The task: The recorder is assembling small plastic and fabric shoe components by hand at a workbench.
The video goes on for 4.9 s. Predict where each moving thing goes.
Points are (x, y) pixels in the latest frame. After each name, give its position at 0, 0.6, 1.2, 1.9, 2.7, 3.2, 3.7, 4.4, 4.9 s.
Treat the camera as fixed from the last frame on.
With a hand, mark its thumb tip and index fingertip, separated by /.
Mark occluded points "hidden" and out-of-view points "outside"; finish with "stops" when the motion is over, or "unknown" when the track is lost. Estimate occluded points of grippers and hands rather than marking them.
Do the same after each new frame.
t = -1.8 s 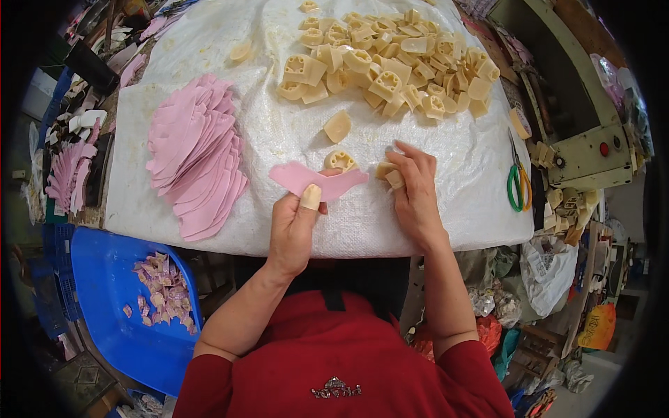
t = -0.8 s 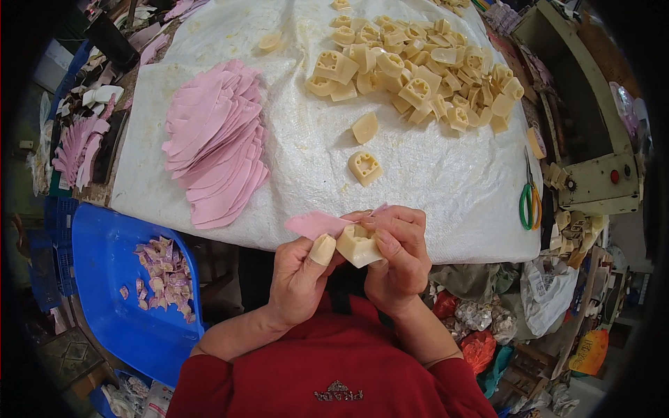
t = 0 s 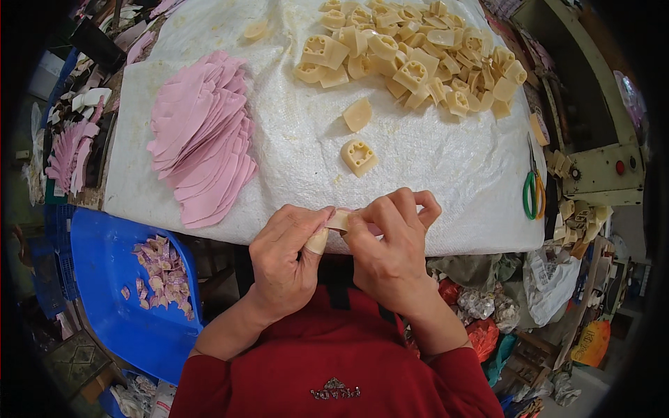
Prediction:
beige plastic heel block: (340, 219) (350, 231) (328, 221) (349, 243) (344, 251) (341, 229) (348, 232) (353, 236) (344, 255)
pink glitter fabric strip: (328, 212) (339, 232) (316, 232) (359, 232) (352, 251) (338, 234) (339, 233) (336, 233) (335, 237)
left hand: (323, 227)/(328, 211) (341, 237)/(340, 225) (320, 234)/(319, 233) (330, 258)/(335, 253) (332, 253)/(325, 263) (338, 235)/(330, 224) (354, 238)/(343, 229) (328, 243)/(343, 191) (324, 248)/(341, 190)
right hand: (356, 239)/(351, 227) (352, 247)/(354, 235) (344, 248)/(343, 226) (383, 236)/(360, 230) (348, 260)/(339, 211) (352, 236)/(343, 217) (343, 234)/(355, 227) (348, 260)/(365, 209) (347, 232)/(333, 228)

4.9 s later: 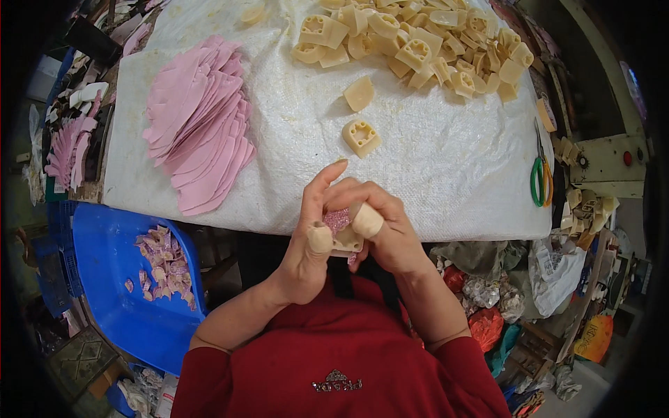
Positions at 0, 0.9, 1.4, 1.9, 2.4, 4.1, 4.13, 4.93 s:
beige plastic heel block: (346, 239) (332, 205) (345, 218) (344, 225) (346, 215) hidden hidden hidden
pink glitter fabric strip: (337, 220) (320, 191) (342, 200) (342, 241) (351, 231) hidden hidden hidden
left hand: (325, 231)/(343, 171) (287, 201)/(316, 148) (351, 239)/(341, 185) (339, 237)/(342, 198) (356, 217)/(333, 201) (178, 190)/(176, 165) (178, 189)/(176, 164) (216, 188)/(182, 165)
right hand: (350, 215)/(335, 211) (369, 195)/(330, 174) (364, 218)/(355, 197) (354, 203)/(352, 201) (356, 197)/(347, 186) (242, 186)/(226, 182) (241, 188)/(226, 182) (259, 187)/(243, 172)

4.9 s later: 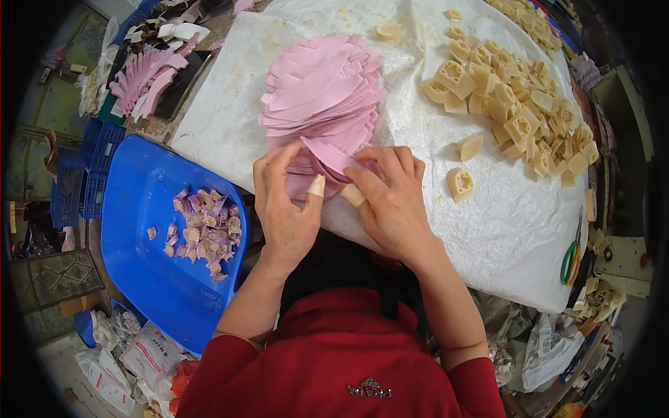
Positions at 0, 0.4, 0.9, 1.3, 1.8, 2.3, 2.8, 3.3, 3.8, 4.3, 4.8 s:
beige plastic heel block: (460, 184) (460, 184) (460, 184) (460, 184) (460, 184) (460, 184) (455, 180) (476, 212) (485, 247) (459, 248) (457, 237)
pink glitter fabric strip: (332, 159) (332, 161) (452, 151) (483, 157) (505, 171) (472, 202) (413, 194) (420, 203) (421, 208) (429, 216) (430, 213)
pink glitter fabric strip: hidden hidden (350, 188) (400, 168) (399, 167) (419, 164) stops
left hand: (317, 180)/(296, 145) (319, 189)/(312, 164) (309, 215)/(305, 199) (300, 203)/(300, 193) (386, 222)/(411, 186) (434, 245)/(438, 205) (399, 194)/(426, 197) (413, 209)/(432, 194) (420, 219)/(437, 201) (425, 234)/(447, 215) (423, 228)/(440, 208)
right hand: (361, 194)/(352, 175) (362, 182)/(352, 164) (451, 171)/(456, 159) (477, 180)/(481, 169) (508, 186)/(511, 179) (479, 225)/(487, 213) (456, 200)/(460, 175) (476, 222)/(483, 203) (470, 257)/(501, 240) (452, 246)/(480, 243) (452, 244)/(470, 234)

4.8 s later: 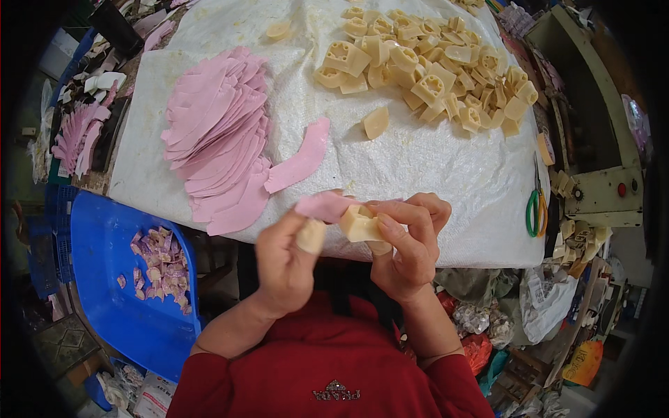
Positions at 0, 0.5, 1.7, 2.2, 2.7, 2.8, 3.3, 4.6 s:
beige plastic heel block: (362, 224) (356, 219) (334, 221) (370, 245) (360, 249) (363, 259) (353, 225) (379, 233)
pink glitter fabric strip: (327, 206) (349, 213) (358, 206) (348, 248) (373, 258) (374, 274) (357, 233) (362, 228)
left hand: (320, 223)/(339, 197) (344, 232)/(348, 213) (319, 232)/(323, 234) (355, 255)/(356, 253) (350, 254)/(345, 255) (351, 260)/(347, 263) (356, 235)/(348, 229) (360, 265)/(366, 214)
right hand: (369, 231)/(375, 217) (373, 238)/(363, 216) (372, 252)/(375, 232) (400, 247)/(380, 235) (386, 234)/(375, 213) (374, 258)/(365, 225) (385, 233)/(379, 201) (377, 255)/(388, 211)

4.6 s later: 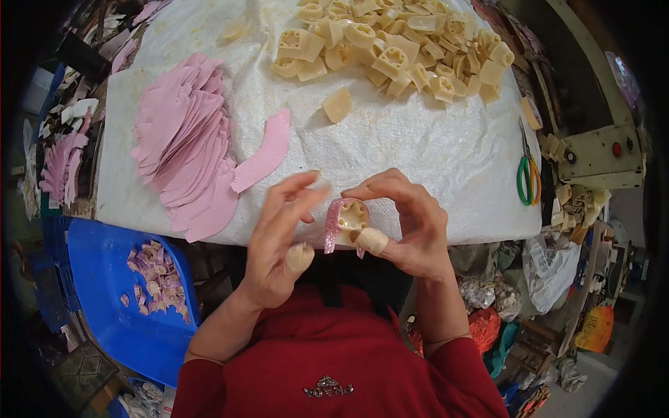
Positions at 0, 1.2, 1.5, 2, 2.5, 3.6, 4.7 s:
beige plastic heel block: (351, 220) (319, 216) (310, 215) (314, 220) (330, 228) (196, 244) hidden
pink glitter fabric strip: (333, 217) (313, 219) (299, 199) (315, 237) (329, 246) (198, 233) hidden
pink glitter fabric strip: (270, 155) (270, 155) (270, 155) (270, 155) (270, 155) (270, 155) (292, 184)
left hand: (332, 258)/(333, 203) (319, 229)/(309, 177) (263, 218)/(296, 163) (342, 249)/(319, 193) (340, 238)/(326, 203) (221, 238)/(182, 222) (263, 181)/(295, 164)
right hand: (353, 244)/(358, 197) (337, 233)/(313, 195) (352, 212)/(322, 176) (333, 223)/(324, 203) (338, 201)/(335, 206) (309, 190)/(293, 162) (363, 113)/(339, 83)

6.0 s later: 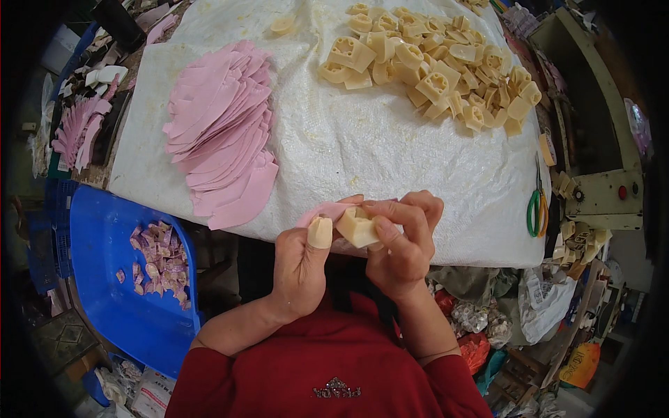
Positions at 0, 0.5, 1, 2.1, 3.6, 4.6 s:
pink glitter fabric strip: (326, 212) (344, 214) (352, 228) (378, 210) (379, 251) (370, 242)
beige plastic heel block: (358, 227) (355, 219) (364, 224) (346, 219) (370, 240) (367, 230)
left hand: (330, 221)/(356, 206) (336, 222)/(342, 211) (349, 232)/(351, 214) (340, 235)/(343, 232) (358, 252)/(355, 249) (363, 236)/(354, 230)
right hand: (366, 224)/(378, 220) (368, 236)/(369, 232) (364, 235)/(369, 226) (354, 266)/(372, 215) (367, 229)/(360, 203) (384, 233)/(388, 216)

